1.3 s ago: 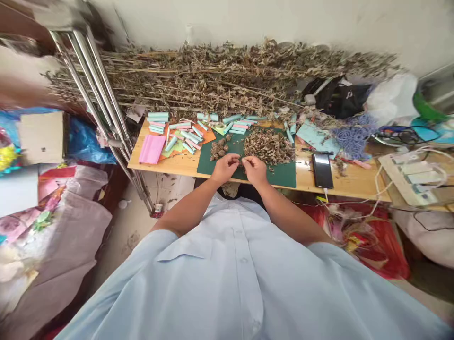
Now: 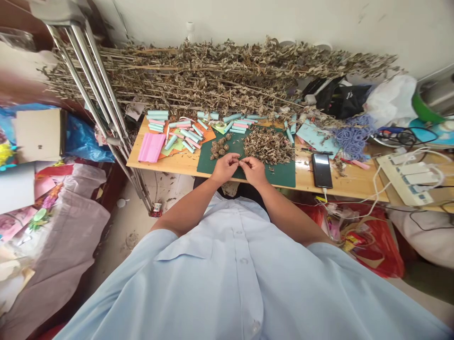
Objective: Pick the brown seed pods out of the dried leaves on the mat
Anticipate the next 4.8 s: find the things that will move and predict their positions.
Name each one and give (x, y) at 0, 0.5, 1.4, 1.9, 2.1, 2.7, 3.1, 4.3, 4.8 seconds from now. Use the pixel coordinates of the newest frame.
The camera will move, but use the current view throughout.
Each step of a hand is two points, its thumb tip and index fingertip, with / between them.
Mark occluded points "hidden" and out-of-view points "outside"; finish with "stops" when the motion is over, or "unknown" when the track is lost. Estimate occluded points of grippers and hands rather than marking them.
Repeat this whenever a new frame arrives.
small dried leaf sprig: (239, 161) (239, 162) (239, 161) (239, 161) (240, 162) (246, 168) (246, 168) (240, 163) (239, 161)
left hand: (238, 163)/(239, 156) (237, 164)/(239, 156) (236, 163)/(237, 155) (235, 162)/(237, 155) (237, 164)/(238, 156) (243, 177)/(248, 173) (244, 178)/(248, 176) (240, 166)/(239, 163) (237, 161)/(237, 163)

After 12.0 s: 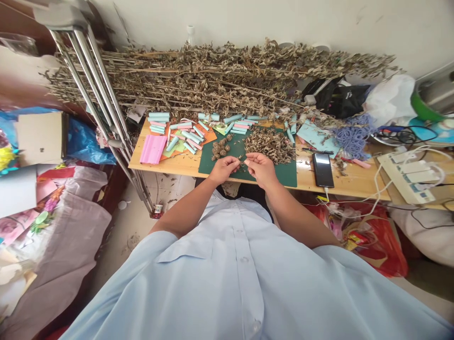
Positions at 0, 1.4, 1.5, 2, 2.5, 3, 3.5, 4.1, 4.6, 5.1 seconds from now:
left hand: (240, 162)/(239, 166) (245, 166)/(246, 160) (246, 165)/(245, 160) (249, 168)/(248, 164) (243, 159)/(241, 159) (243, 160)/(243, 160) (243, 163)/(243, 163) (241, 159)/(240, 158) (239, 160)/(238, 156) (254, 165)/(249, 156)
right hand: (245, 161)/(246, 157) (275, 174)/(274, 170) (275, 173)/(275, 167) (275, 167)/(272, 168) (244, 161)/(240, 162) (246, 159)/(244, 154) (248, 159)/(246, 154) (249, 188)/(245, 186) (261, 163)/(259, 161) (260, 162)/(255, 161)

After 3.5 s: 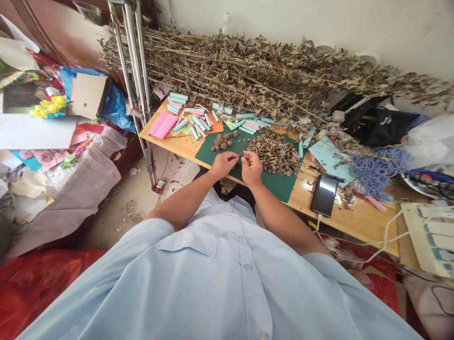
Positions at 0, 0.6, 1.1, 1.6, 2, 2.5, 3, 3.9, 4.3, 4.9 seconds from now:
small dried leaf sprig: hidden hidden (257, 164) (249, 162) (248, 166) (249, 167) stops
left hand: (238, 160)/(239, 161) (237, 156)/(238, 156) (236, 157)/(237, 153) (246, 165)/(246, 155) (245, 165)/(247, 164) (245, 165)/(246, 165) (243, 164)/(245, 162) (233, 156)/(239, 155) (233, 158)/(235, 155) (250, 169)/(251, 173)
right hand: (244, 157)/(244, 153) (234, 186)/(232, 183) (257, 166)/(257, 164) (254, 164)/(250, 162) (250, 168)/(251, 162) (255, 165)/(253, 167) stops

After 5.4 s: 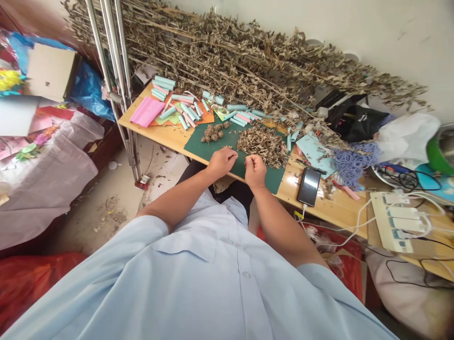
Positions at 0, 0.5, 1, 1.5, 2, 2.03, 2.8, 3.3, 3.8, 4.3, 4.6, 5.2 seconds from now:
small dried leaf sprig: hidden hidden hidden (241, 161) (233, 157) (232, 157) (232, 158) (232, 159) (240, 157) stops
left hand: (235, 156)/(238, 159) (225, 146)/(228, 147) (221, 147)/(225, 146) (237, 160)/(241, 159) (230, 162)/(230, 159) (229, 162)/(229, 159) (230, 161)/(228, 159) (229, 161)/(226, 157) (239, 159)/(241, 153) (239, 160)/(239, 159) stops
right hand: (249, 158)/(246, 161) (226, 184)/(222, 184) (250, 162)/(253, 156) (242, 164)/(243, 157) (244, 163)/(244, 154) (243, 162)/(242, 153) (237, 159)/(237, 152) (236, 163)/(234, 160) (240, 158)/(240, 158) (244, 156)/(244, 151) stops

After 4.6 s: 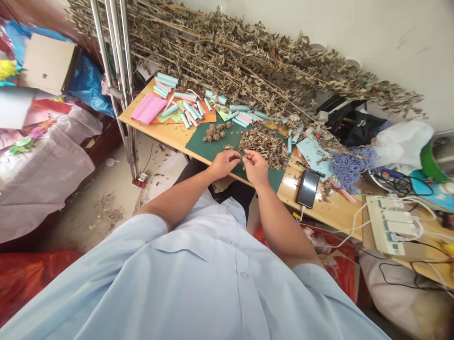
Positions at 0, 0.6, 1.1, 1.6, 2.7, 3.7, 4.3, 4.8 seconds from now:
left hand: (239, 161)/(240, 160) (239, 159)/(240, 160) (237, 158)/(238, 160) (231, 151)/(231, 152) (240, 163)/(241, 154) (236, 161)/(239, 163) (234, 156)/(237, 159) (226, 144)/(231, 141)

